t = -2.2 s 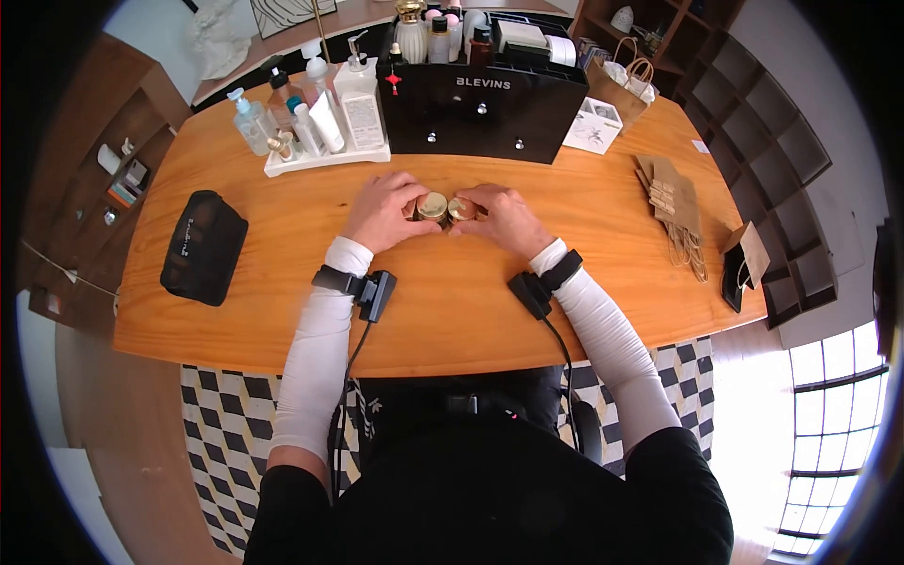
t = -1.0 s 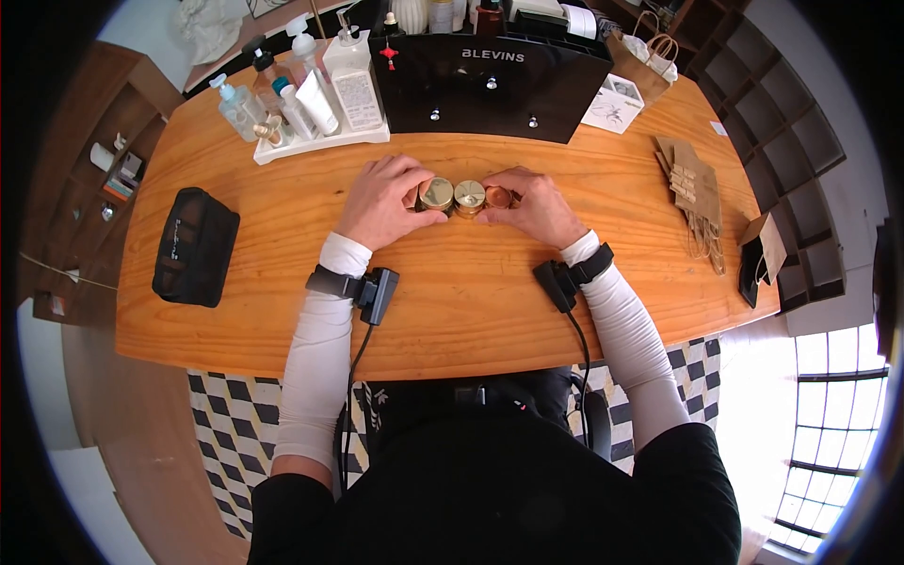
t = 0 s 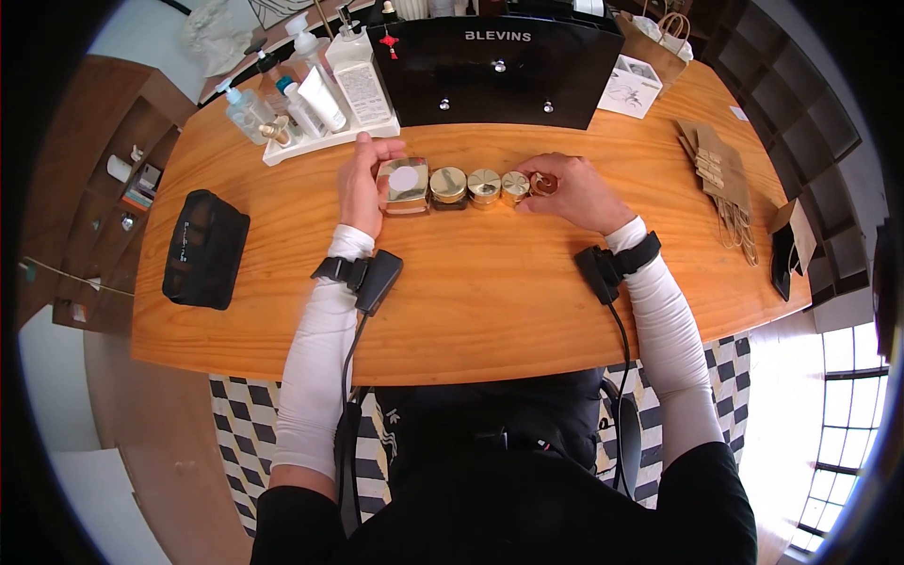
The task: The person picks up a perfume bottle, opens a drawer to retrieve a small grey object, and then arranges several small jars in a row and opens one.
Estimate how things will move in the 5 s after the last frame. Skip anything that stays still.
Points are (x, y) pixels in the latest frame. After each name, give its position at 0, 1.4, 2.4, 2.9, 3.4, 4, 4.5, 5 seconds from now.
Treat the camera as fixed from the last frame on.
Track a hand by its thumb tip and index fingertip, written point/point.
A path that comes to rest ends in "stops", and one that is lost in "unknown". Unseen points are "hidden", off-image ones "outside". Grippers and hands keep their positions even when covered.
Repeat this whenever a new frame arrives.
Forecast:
small gold cream jar: (544, 185) (554, 170) (499, 212) (483, 199) (506, 205) (497, 200) stops
small gold jar lid: (544, 181) (557, 160) (506, 204) (525, 164) (537, 164) stops
left hand: (359, 133)/(400, 146) (335, 134)/(351, 160) (521, 220)/(510, 214) (460, 170)/(487, 225) (512, 222)/(507, 184) (510, 219)/(498, 180) stops
right hand: (525, 206)/(520, 174) (553, 164)/(558, 162) (504, 194)/(512, 197) (530, 166)/(518, 156) (548, 152)/(530, 151) (543, 156)/(528, 152) stops

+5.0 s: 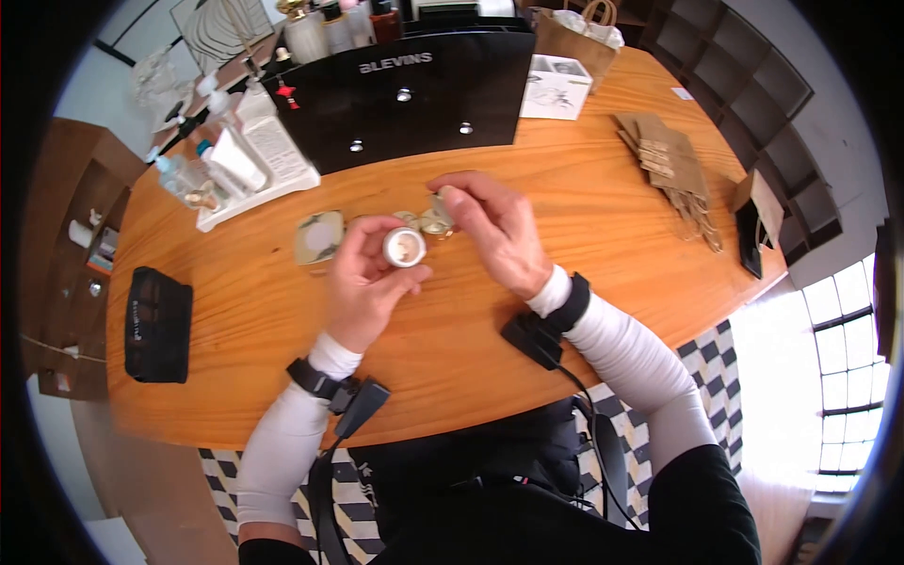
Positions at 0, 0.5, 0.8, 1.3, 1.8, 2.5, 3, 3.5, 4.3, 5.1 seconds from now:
small gold cream jar: (404, 247) (407, 245) (409, 245) (408, 246) (409, 248) (411, 247) (411, 246) (412, 242) (407, 244) (428, 269)
small gold jar lid: (442, 206) (444, 206) (446, 205) (445, 206) (445, 207) (447, 205) (445, 207) (416, 220) (411, 233) (444, 263)
left hand: (425, 267)/(402, 224) (425, 268)/(401, 227) (424, 266)/(402, 227) (426, 267)/(402, 227) (426, 265)/(401, 226) (423, 268)/(402, 229) (424, 265)/(402, 227) (425, 268)/(418, 237) (421, 258)/(404, 238) (435, 284)/(418, 247)
right hand: (447, 194)/(437, 189) (445, 194)/(436, 189) (446, 193)/(437, 188) (445, 193)/(436, 189) (444, 194)/(437, 187) (444, 193)/(436, 186) (444, 196)/(435, 189) (421, 229)/(412, 199) (423, 239)/(399, 214) (416, 244)/(449, 249)

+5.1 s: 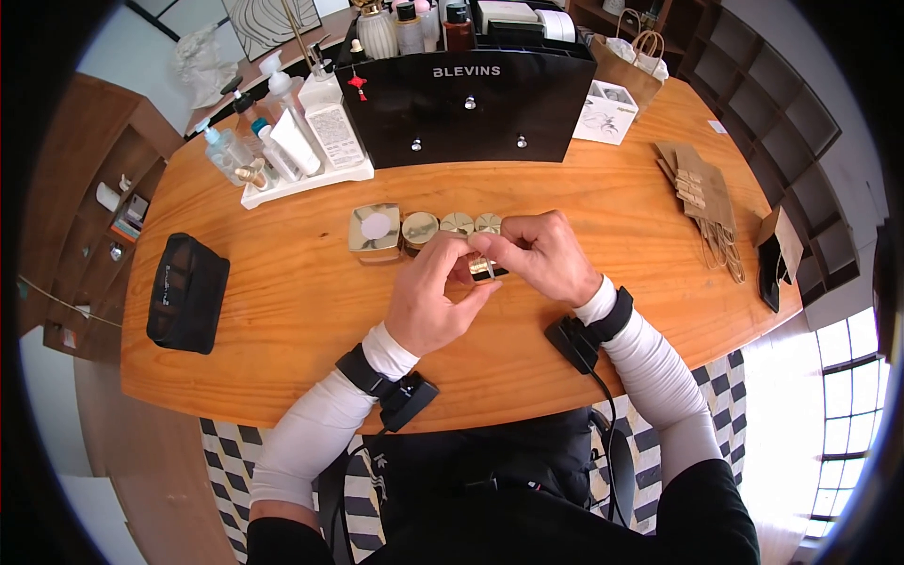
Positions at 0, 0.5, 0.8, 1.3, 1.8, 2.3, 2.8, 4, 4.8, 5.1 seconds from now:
small gold cream jar: (480, 270) (468, 253) (475, 254) (465, 246) (464, 244) (497, 205) (528, 214) (518, 227) stops
small gold jar lid: (496, 266) (480, 243) (490, 250) (479, 237) (479, 236) (507, 199) (533, 206) (518, 220) stops
left hand: (489, 283)/(480, 246) (485, 271)/(466, 236) (485, 270)/(467, 232) (476, 265)/(457, 226) (477, 265)/(458, 224) (469, 250)/(456, 213) (456, 242)/(450, 246) (458, 242)/(436, 276) stops
right hand: (478, 243)/(503, 252) (482, 234)/(486, 223) (481, 240)/(492, 247) (478, 240)/(482, 233) (475, 244)/(471, 224) (498, 214)/(507, 200) (528, 221)/(540, 201) (542, 183)/(559, 203) (537, 195)/(555, 211) (536, 195)/(556, 213)

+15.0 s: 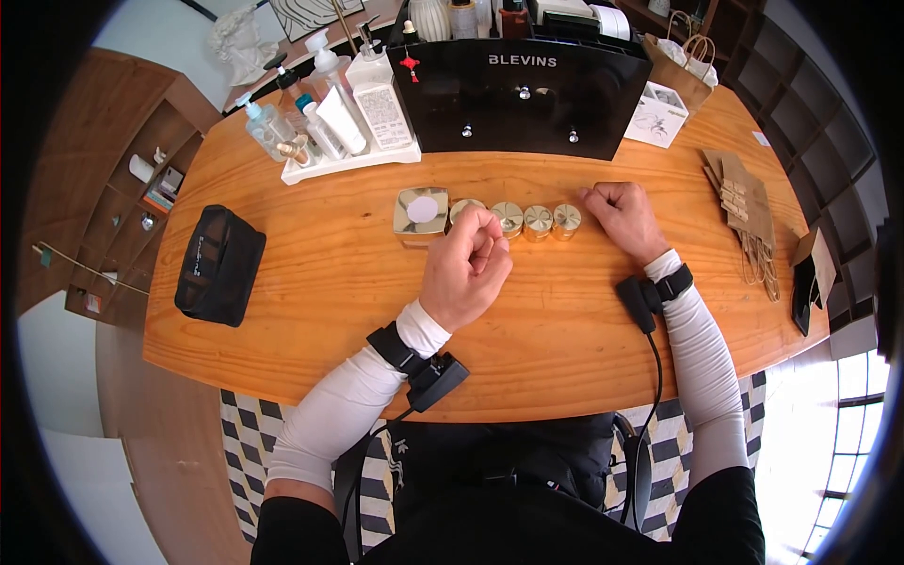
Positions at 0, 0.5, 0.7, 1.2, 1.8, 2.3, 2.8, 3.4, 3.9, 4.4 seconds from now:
left hand: (498, 243)/(492, 238) (491, 248)/(488, 243) (494, 252)/(488, 243) (498, 255)/(491, 243) (494, 257)/(490, 246) (497, 255)/(492, 245) stops

